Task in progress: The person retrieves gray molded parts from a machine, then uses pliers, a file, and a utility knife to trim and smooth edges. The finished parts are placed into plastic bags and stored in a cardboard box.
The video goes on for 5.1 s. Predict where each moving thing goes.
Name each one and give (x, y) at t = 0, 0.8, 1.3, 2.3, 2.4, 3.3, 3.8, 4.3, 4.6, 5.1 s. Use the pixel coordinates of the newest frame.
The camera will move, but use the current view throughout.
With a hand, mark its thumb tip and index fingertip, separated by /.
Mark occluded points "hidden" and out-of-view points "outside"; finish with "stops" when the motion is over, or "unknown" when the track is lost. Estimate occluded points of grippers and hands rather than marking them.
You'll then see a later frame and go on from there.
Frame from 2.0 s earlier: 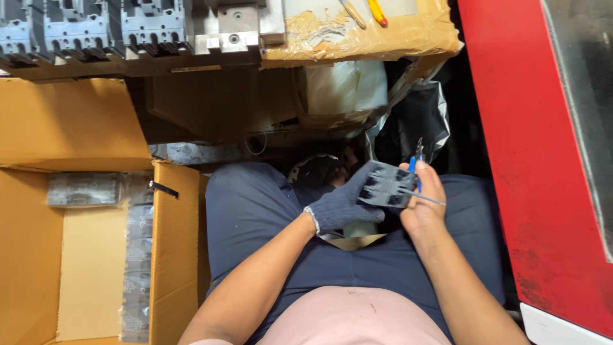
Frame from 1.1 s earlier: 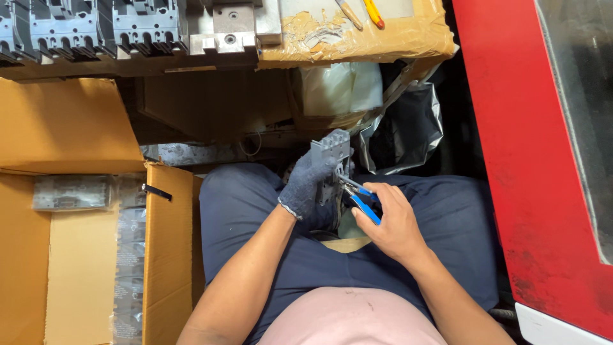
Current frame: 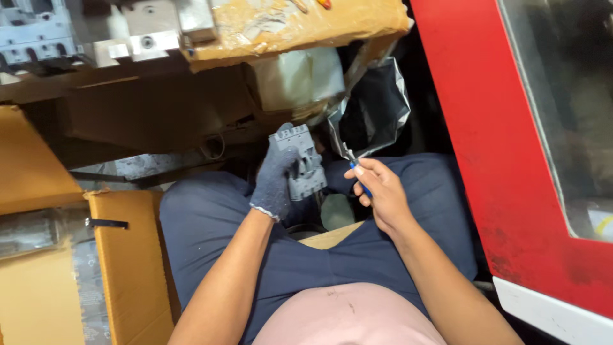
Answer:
gray molded plastic housing: (301, 161) (311, 168) (303, 166) (308, 3) (308, 2) outside (384, 150) (357, 69) (311, 10) (317, 8)
blue-handled cutting pliers: (358, 173) outside outside stops
flat metal file with wooden handle: (298, 5) (298, 5) (292, 18) (322, 78) (320, 73) (324, 98) (430, 98) (542, 80) (397, 83) (344, 50)
left hand: (294, 153)/(293, 130) (312, 167)/(304, 138) (303, 165)/(296, 139) (318, 21)/outside (317, 21)/outside (316, 17)/outside (395, 180)/(376, 121) (369, 80)/(358, 38) (321, 23)/outside (324, 15)/outside
right hand: (359, 170)/(354, 164) outside (311, 48)/(312, 30) (335, 88)/(328, 103) (330, 82)/(324, 97) (328, 107)/(326, 122) (418, 108)/(406, 115) (481, 101)/(461, 109) (383, 105)/(373, 119) (329, 68)/(328, 88)

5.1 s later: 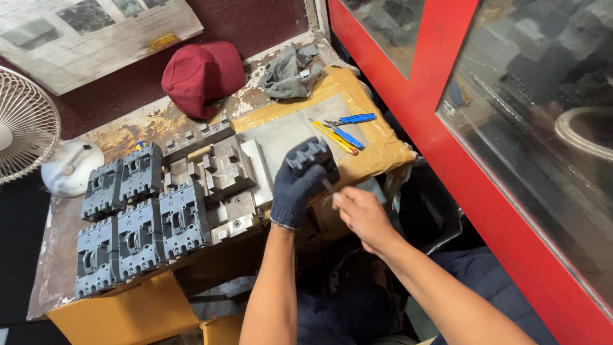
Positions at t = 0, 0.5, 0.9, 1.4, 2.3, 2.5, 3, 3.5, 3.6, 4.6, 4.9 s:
gray molded plastic housing: (312, 161) (304, 157) (304, 152) (306, 154) hidden hidden hidden (367, 289) (371, 298) (337, 281) (335, 280)
flat metal file with wooden handle: (332, 192) (321, 177) (322, 170) (343, 212) (300, 176) (301, 164) stops
yellow utility knife: (334, 137) (334, 137) (334, 137) (334, 137) (334, 137) (312, 133) (321, 113) (406, 250) (408, 265) (376, 298) (358, 307)
left hand: (317, 166)/(309, 142) (314, 167)/(306, 140) (313, 164)/(304, 138) (317, 170)/(306, 138) (371, 305)/(372, 288) (369, 302)/(368, 287) (367, 285)/(358, 268) (362, 268)/(369, 267) (363, 275)/(371, 276) (309, 266)/(332, 258) (307, 266)/(327, 256)
right hand: (334, 194)/(337, 209) (319, 179)/(319, 189) (323, 181)/(328, 192) (351, 218)/(353, 231) (310, 182)/(318, 174) (310, 151)/(311, 139) (320, 130)/(317, 116) (391, 249)/(384, 247) (389, 262)/(387, 263) (358, 316)/(360, 300) (353, 314)/(356, 313)

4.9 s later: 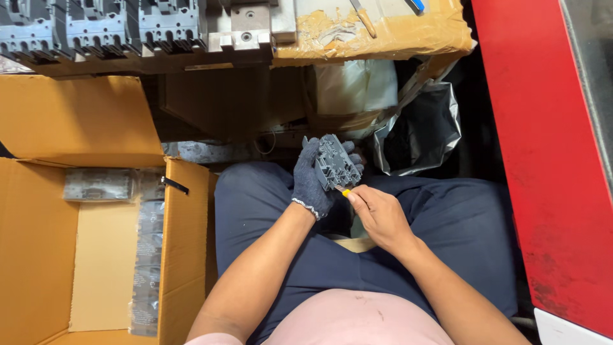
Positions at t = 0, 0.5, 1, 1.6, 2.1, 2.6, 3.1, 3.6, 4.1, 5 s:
gray molded plastic housing: (336, 164) (338, 163) (330, 161) (325, 153) (322, 152) (321, 153) (318, 152) (319, 153) (316, 154) (339, 167)
yellow utility knife: (350, 196) (346, 194) (324, 226) (342, 204) (338, 202) (334, 202) (345, 185) (350, 179) (355, 186) (378, 193)
left hand: (312, 141)/(336, 139) (317, 141)/(341, 138) (315, 141)/(335, 142) (311, 144)/(332, 129) (309, 144)/(329, 127) (309, 146)/(328, 128) (301, 142)/(322, 129) (298, 139)/(319, 127) (294, 140)/(318, 128) (299, 140)/(356, 131)
right hand: (352, 193)/(352, 196) (347, 194)/(348, 196) (328, 219)/(331, 227) (337, 205)/(338, 199) (335, 205)/(336, 198) (332, 206)/(335, 202) (350, 191)/(352, 181) (356, 183)/(360, 172) (357, 188)/(355, 184) (363, 195)/(367, 174)

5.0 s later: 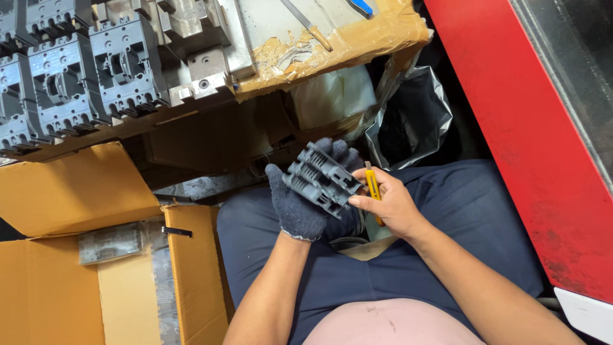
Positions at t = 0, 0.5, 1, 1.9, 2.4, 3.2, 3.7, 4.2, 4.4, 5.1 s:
gray molded plastic housing: (322, 179) (351, 198) (321, 176) (314, 173) (313, 173) (314, 173) (315, 174) (311, 173) (311, 172) (322, 181)
yellow utility knife: (374, 192) (397, 174) (346, 211) (357, 196) (350, 194) (350, 202) (347, 205) (357, 199) (370, 198) (370, 198)
left hand: (273, 164)/(329, 141) (331, 194)/(368, 183) (302, 167)/(340, 156) (298, 165)/(333, 154) (301, 169)/(327, 155) (300, 169)/(327, 154) (300, 171)/(329, 155) (297, 174)/(323, 153) (295, 174)/(328, 151) (296, 183)/(333, 154)
right hand: (353, 201)/(354, 178) (378, 169)/(375, 163) (345, 213)/(348, 211) (359, 203)/(353, 188) (356, 200)/(349, 188) (351, 207)/(347, 197) (347, 208)/(343, 200) (349, 205)/(346, 201) (357, 201)/(355, 190) (368, 210)/(359, 185)

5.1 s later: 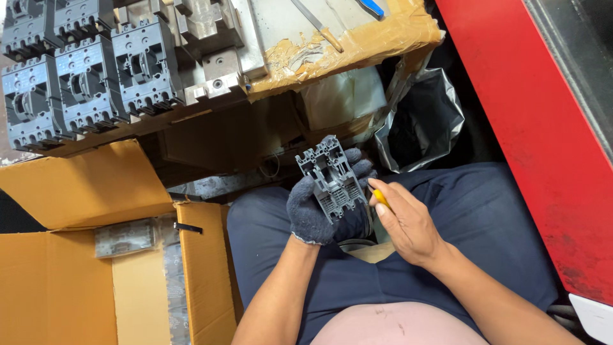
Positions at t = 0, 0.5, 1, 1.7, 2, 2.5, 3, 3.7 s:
gray molded plastic housing: (331, 178) (340, 171) (336, 180) (373, 178) (384, 188) (196, 3) (212, 35) (211, 37)
yellow utility knife: (380, 197) (353, 192) (363, 204) (413, 189) (421, 177) (386, 183) (385, 182) (395, 174)
left hand: (306, 180)/(343, 152) (331, 189)/(343, 150) (313, 184)/(344, 147) (362, 181)/(345, 159) (394, 199)/(373, 148) outside (241, 6)/outside (236, 10)/(211, 23)
right hand: (377, 209)/(369, 184) (354, 202)/(367, 209) (368, 211)/(367, 201) (390, 195)/(394, 181) (402, 180)/(394, 172) (385, 189)/(376, 179) (387, 192)/(380, 178) (397, 183)/(391, 168)

